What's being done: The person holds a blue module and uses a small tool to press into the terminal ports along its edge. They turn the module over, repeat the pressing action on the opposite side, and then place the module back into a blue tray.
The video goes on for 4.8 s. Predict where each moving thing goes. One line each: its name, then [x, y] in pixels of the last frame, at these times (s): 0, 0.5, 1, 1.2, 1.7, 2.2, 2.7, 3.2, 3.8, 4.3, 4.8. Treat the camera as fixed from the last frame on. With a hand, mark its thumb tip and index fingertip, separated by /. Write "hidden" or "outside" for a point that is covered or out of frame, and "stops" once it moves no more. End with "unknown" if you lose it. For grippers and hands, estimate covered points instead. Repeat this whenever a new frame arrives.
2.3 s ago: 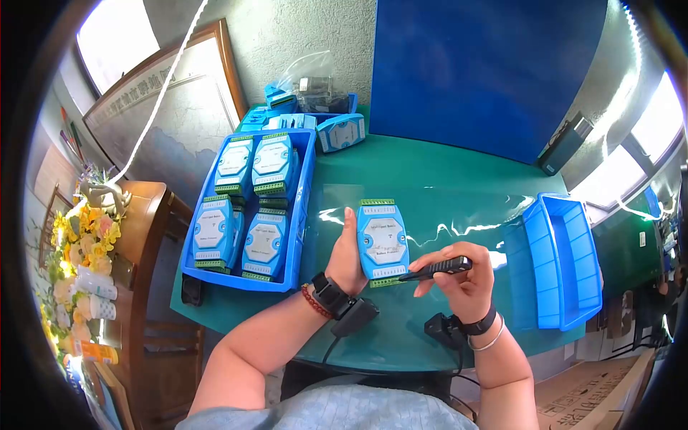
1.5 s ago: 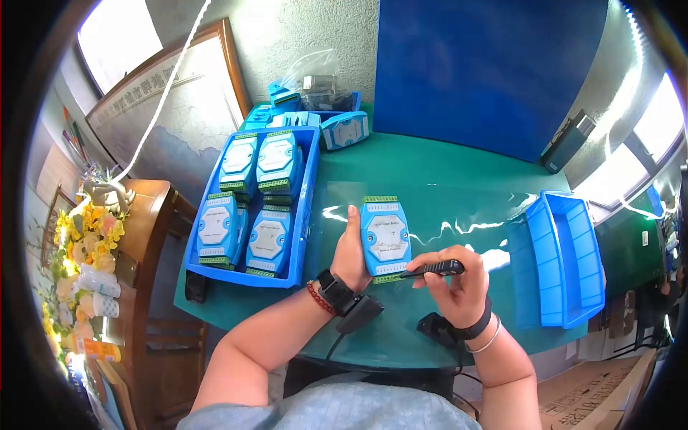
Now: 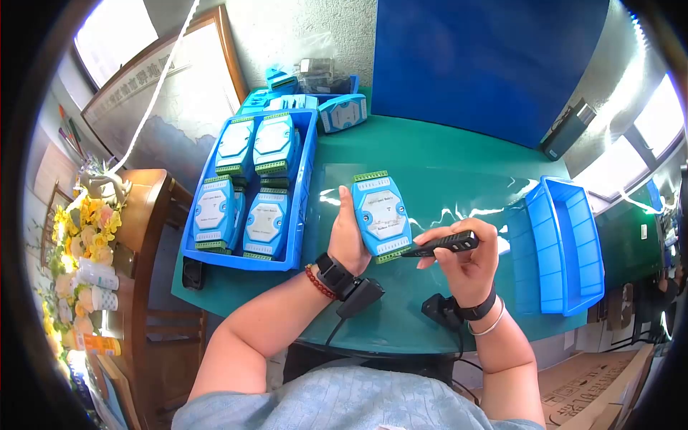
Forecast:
black pen-style screwdriver: [444, 245] [438, 254] [434, 257] [435, 256] [444, 254] [438, 256] [432, 259] [433, 257] [434, 256] [434, 255] [447, 254]
right hand: [432, 250]/[452, 229] [416, 268]/[436, 237] [409, 270]/[432, 243] [411, 270]/[433, 243] [422, 267]/[448, 237] [417, 268]/[436, 240] [409, 270]/[429, 244] [409, 270]/[429, 242] [410, 269]/[431, 243] [410, 268]/[431, 242] [425, 267]/[447, 237]

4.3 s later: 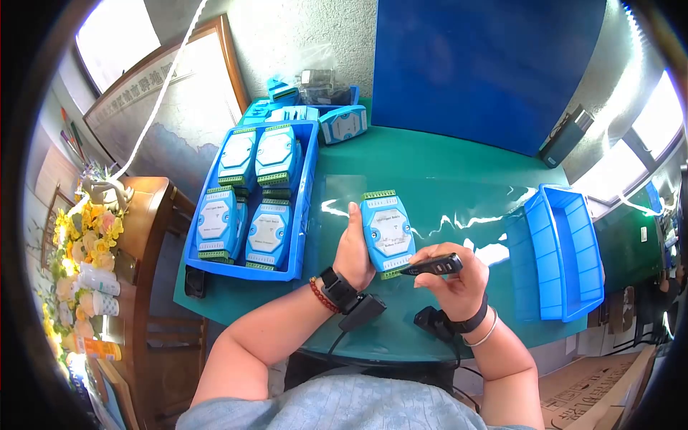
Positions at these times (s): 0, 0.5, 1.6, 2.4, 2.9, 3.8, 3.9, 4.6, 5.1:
black pen-style screwdriver: [433, 266] [446, 264] [431, 262] [427, 265] [427, 263] [433, 259] [432, 260] [420, 272] [421, 271]
right hand: [410, 278]/[430, 253] [424, 277]/[445, 248] [416, 272]/[436, 238] [420, 270]/[436, 241] [419, 270]/[436, 239] [431, 269]/[453, 218] [431, 270]/[450, 219] [407, 283]/[422, 251] [408, 282]/[422, 250]

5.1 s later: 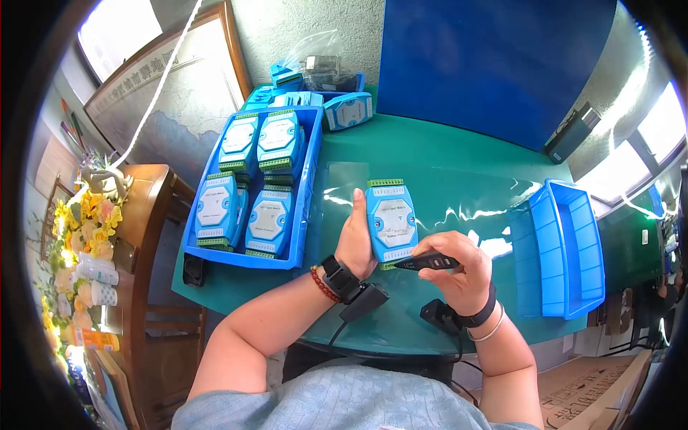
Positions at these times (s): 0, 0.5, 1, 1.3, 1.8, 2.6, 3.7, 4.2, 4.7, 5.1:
blue module with green terminals: [391, 223] [391, 223] [391, 221] [391, 221] [392, 222] [391, 222] [391, 223] [391, 223] [394, 207] [391, 197]
black pen-style screwdriver: [428, 262] [428, 262] [440, 263] [432, 261] [433, 257] [434, 243] [419, 267] [419, 267] [458, 226] [506, 206]
left hand: [355, 190]/[398, 194] [356, 192]/[399, 195] [353, 191]/[396, 192] [354, 191]/[397, 194] [356, 191]/[399, 193] [355, 190]/[398, 194] [354, 190]/[399, 194] [353, 190]/[398, 193] [379, 194]/[391, 186] [372, 190]/[389, 183]
right hand: [414, 273]/[430, 240] [415, 272]/[430, 240] [432, 271]/[455, 237] [424, 270]/[441, 238] [426, 265]/[441, 230] [436, 244]/[450, 207] [404, 278]/[428, 246] [404, 279]/[428, 246] [459, 227]/[472, 192] [523, 205]/[530, 181]

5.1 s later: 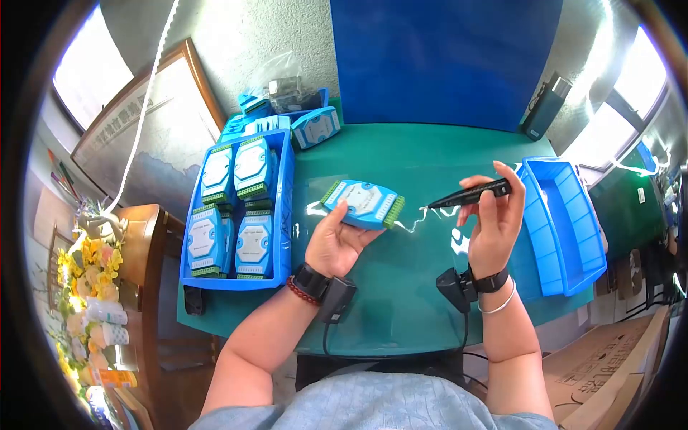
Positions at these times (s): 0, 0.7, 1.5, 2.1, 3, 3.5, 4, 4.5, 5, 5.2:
black pen-style screwdriver: [471, 195] [459, 192] [439, 217] [437, 218] [439, 215] [451, 200] [433, 222] stops
right hand: [488, 191]/[493, 164] [483, 188]/[484, 172] [446, 229]/[450, 214] [444, 229]/[450, 214] [448, 226]/[453, 209] [476, 202]/[478, 182] [439, 231]/[445, 218] [437, 234]/[444, 220] unknown

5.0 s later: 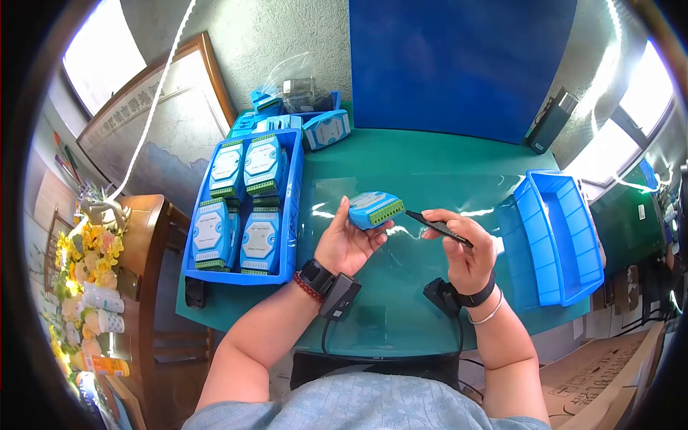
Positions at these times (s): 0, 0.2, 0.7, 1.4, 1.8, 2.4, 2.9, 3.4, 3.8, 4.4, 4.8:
black pen-style screwdriver: [439, 227] [439, 228] [442, 225] [451, 215] [452, 214] [434, 230] [435, 230] [436, 230] [436, 229] [450, 222] [450, 215]

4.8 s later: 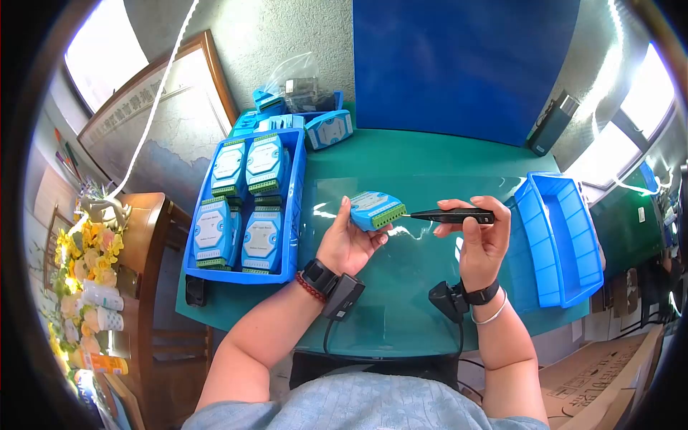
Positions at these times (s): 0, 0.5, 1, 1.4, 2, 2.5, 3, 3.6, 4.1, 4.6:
black pen-style screwdriver: [453, 216] [435, 234] [435, 235] [434, 235] [445, 223] [449, 219] [438, 229] [436, 233] stops
right hand: [468, 220]/[475, 199] [439, 243]/[446, 229] [438, 244]/[445, 233] [439, 245]/[444, 232] [457, 231]/[461, 209] [465, 223]/[472, 202] [446, 239]/[453, 221] unknown

